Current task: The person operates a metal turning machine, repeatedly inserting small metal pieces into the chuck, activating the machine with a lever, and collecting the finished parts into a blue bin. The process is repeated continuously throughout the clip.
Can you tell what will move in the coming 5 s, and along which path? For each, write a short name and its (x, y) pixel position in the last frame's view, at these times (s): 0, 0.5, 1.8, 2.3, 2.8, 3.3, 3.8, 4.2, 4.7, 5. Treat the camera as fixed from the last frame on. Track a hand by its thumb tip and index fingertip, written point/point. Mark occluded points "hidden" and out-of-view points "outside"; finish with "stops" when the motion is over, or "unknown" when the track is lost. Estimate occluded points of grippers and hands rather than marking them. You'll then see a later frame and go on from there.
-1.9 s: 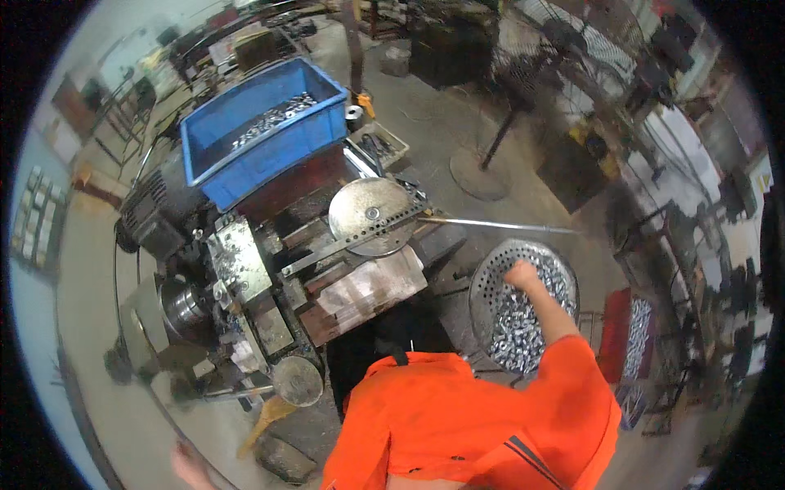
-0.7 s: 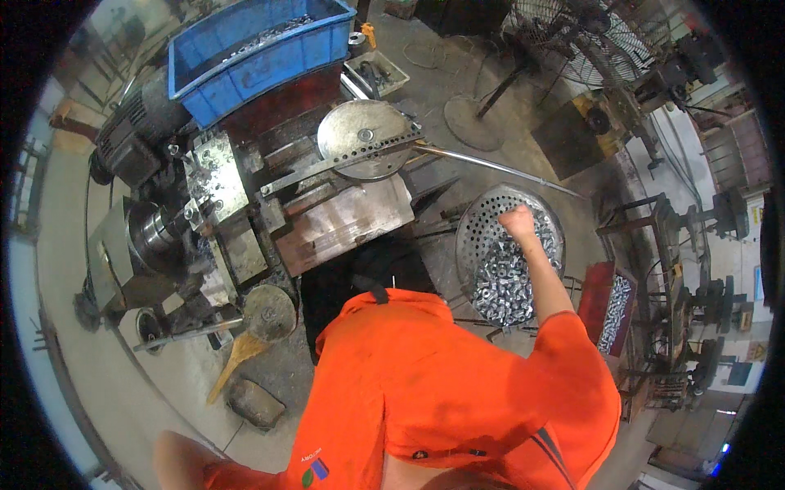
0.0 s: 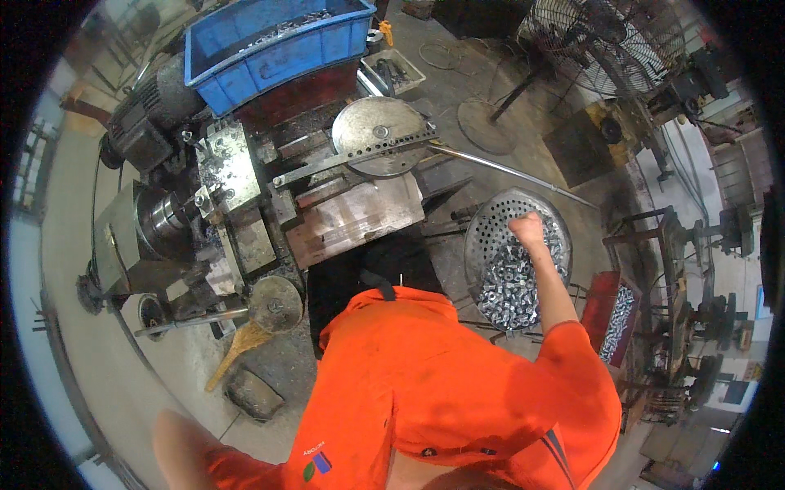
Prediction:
long curved steel clamping lever: (159, 380) (159, 380) (159, 380) (159, 380) (159, 380) (159, 380) (139, 422) (127, 420) (133, 404) (143, 399)
small silver metal piece: hidden hidden (489, 165) (420, 109) (349, 144) (196, 191) (197, 191) (198, 191) (196, 198) (195, 202)
right hand: (515, 223)/(518, 226) (514, 226)/(517, 228) (503, 182)/(490, 177) (444, 125)/(432, 131) (394, 159)/(350, 160) (206, 202)/(202, 195) (191, 205)/(198, 197) (192, 206)/(197, 196) (193, 206)/(191, 200) (330, 143)/(321, 135)

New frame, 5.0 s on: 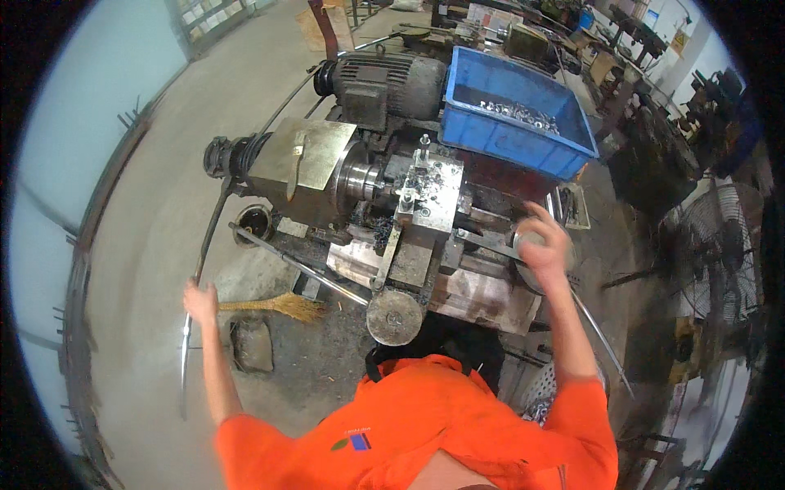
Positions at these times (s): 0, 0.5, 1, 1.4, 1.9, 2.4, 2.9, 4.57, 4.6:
steel feed lever on large disc: (602, 342) (605, 336) (593, 354) (547, 368) (540, 359) (609, 332) stops
left hand: (204, 285)/(192, 282) (288, 280)/(287, 274) (256, 241)/(258, 242) (271, 237)/(273, 241) (267, 240)/(269, 247) (278, 236)/(279, 242) (301, 279)/(288, 279) (205, 286)/(198, 288) (209, 291)/(202, 292)
right hand: (527, 240)/(525, 230) (594, 334)/(596, 328) (593, 371)/(599, 369) (535, 398)/(535, 401) (531, 400)/(533, 399) (608, 338)/(621, 328) (547, 355)/(556, 340) (381, 204)/(387, 192) (381, 204)/(386, 193)

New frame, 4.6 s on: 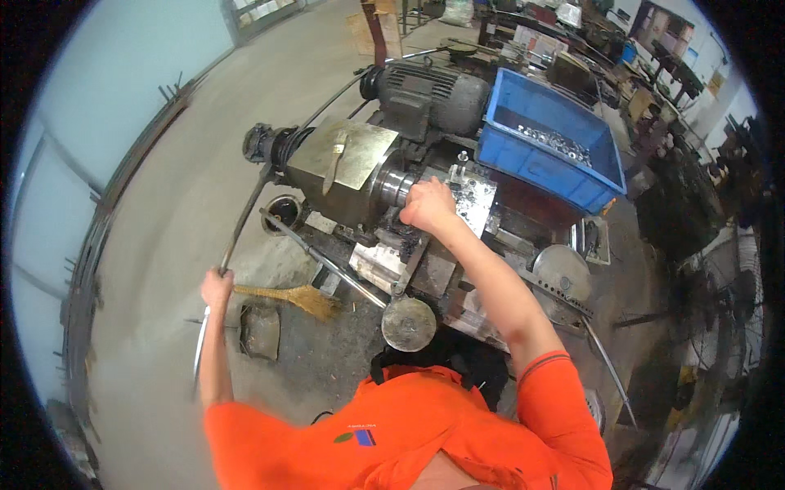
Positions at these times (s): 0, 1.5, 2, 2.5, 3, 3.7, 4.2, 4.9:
long curved steel clamping lever: (224, 265) (241, 224) (239, 229) (246, 236) (246, 243) (241, 276) (240, 271) (216, 236)
small silver metal piece: hidden hidden hidden hidden hidden (436, 207) (429, 202) (420, 196)
left hand: (229, 272)/(222, 271) (238, 250)/(237, 250) (238, 252)/(233, 250) (244, 254)/(240, 252) (246, 256)/(242, 255) (245, 305)/(235, 301) (243, 293)/(236, 294) (224, 247)/(220, 241)
right hand: (411, 214)/(418, 203) (584, 425)/(583, 423) (555, 440)/(558, 433) (559, 431)/(566, 428) (566, 423)/(573, 425) (444, 219)/(439, 207) (414, 195)/(424, 196) (480, 245)/(479, 233)

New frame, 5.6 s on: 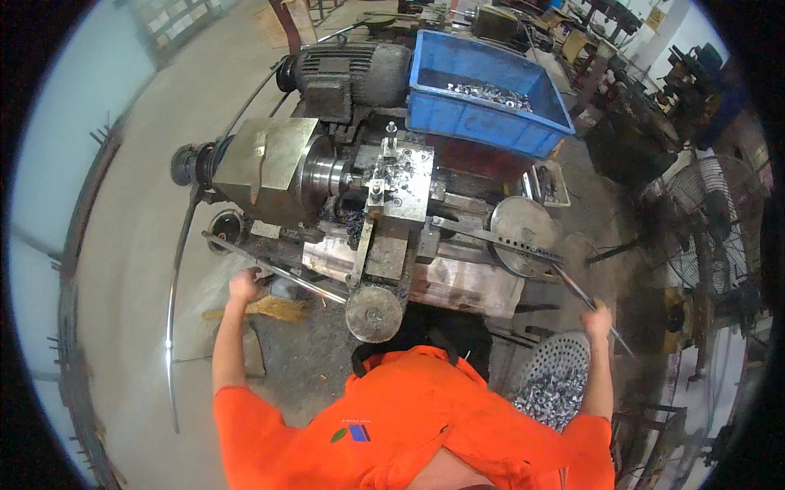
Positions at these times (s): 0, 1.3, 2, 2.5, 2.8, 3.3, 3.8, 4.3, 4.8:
long curved steel clamping lever: (173, 288) (173, 288) (173, 288) (173, 288) (173, 288) (195, 298) (200, 264) (186, 259) (183, 254)
steel feed lever on large disc: (596, 310) (545, 339) (591, 328) stops
small silver metal piece: (350, 178) (350, 178) (350, 178) (350, 178) (350, 178) (394, 141) (445, 104) hidden hidden
left hand: (262, 280)/(257, 273) (239, 244)/(241, 249) (284, 283)/(271, 283) (286, 286)/(274, 281) (252, 278)/(246, 271) (200, 319)/(197, 332) (211, 288)/(211, 291) (195, 276)/(194, 271) (190, 274)/(191, 271)
right hand: (585, 317)/(595, 301) (541, 372)/(543, 368) (563, 339)/(584, 320) (556, 310)/(562, 291) (474, 229)/(468, 204) (350, 197)/(352, 185) (447, 123)/(445, 110) (563, 275)/(562, 254) (565, 378)/(567, 379)

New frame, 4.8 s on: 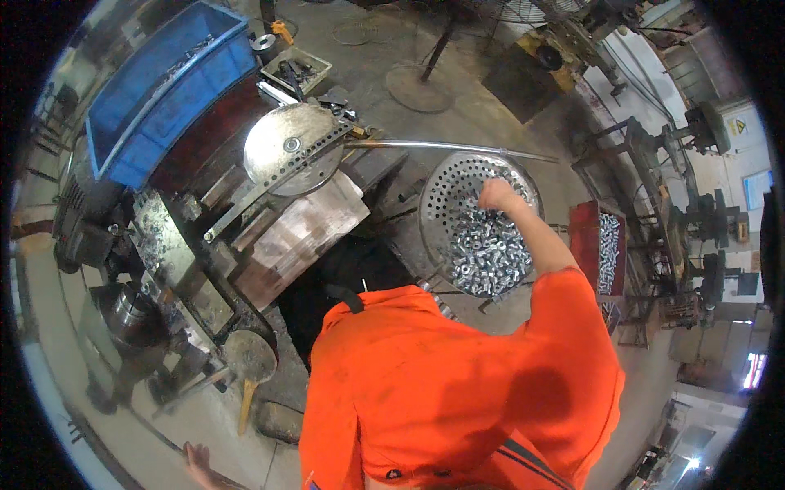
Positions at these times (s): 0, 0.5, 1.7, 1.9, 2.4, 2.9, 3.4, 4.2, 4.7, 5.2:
long curved steel clamping lever: (169, 442) (167, 440) (205, 458) (201, 456) (184, 468) (191, 465) stops
steel feed lever on large disc: (455, 147) (455, 147) (455, 147) (455, 147) (455, 147) (455, 147) (456, 142) (405, 220) (444, 147) (434, 145)
sliding steel tool block: (164, 239) (164, 239) (164, 239) (164, 239) (164, 239) (164, 239) (185, 220) (164, 242) stops
left hand: (186, 446)/(187, 442) (185, 443)/(186, 441) (230, 463)/(234, 469) (230, 462)/(232, 467) (205, 486)/(204, 488) (231, 373)/(221, 373) (198, 392)/(195, 393) (172, 391)/(181, 391) (172, 388)/(186, 390) (220, 372)/(219, 380)
right hand: (484, 197)/(488, 195) (481, 201)/(484, 192) (153, 286)/(152, 283) (146, 295)/(149, 288) (142, 286)/(145, 277) (308, 157)/(301, 152) (470, 155)/(475, 141) (443, 251)/(439, 247) (469, 154)/(471, 140) (422, 201)/(416, 171)

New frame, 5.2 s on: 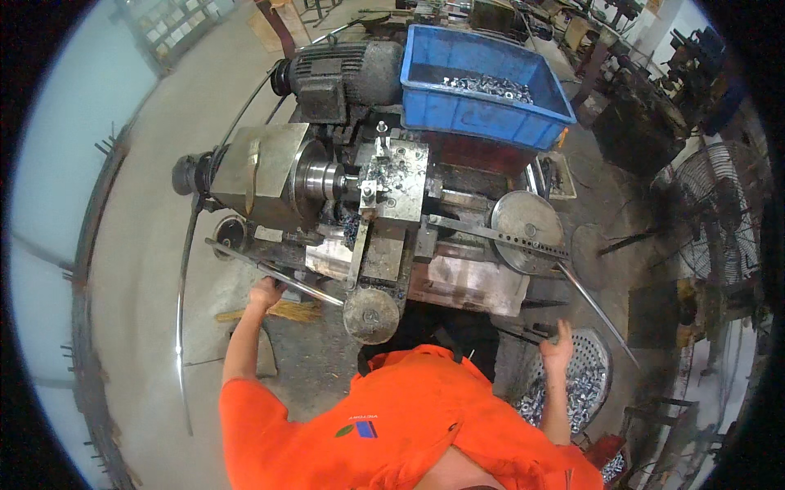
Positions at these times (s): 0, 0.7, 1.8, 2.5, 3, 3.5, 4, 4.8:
long curved steel clamping lever: (182, 290) (182, 290) (175, 294) (183, 298) (186, 307) (190, 317) (205, 283) (190, 271)
left hand: (286, 284)/(275, 285) (277, 296)/(271, 287) (175, 316)/(170, 321) (187, 335)/(184, 336) (189, 354)/(188, 355) (197, 357)/(194, 364) (217, 310)/(211, 311) (195, 291)/(200, 284)
right hand: (548, 340)/(563, 319) (493, 225)/(477, 200) (365, 172)/(358, 143) (357, 184)/(353, 171) (353, 183)/(351, 177) (343, 194)/(347, 187) (357, 187)/(362, 175) (582, 297)/(580, 278)

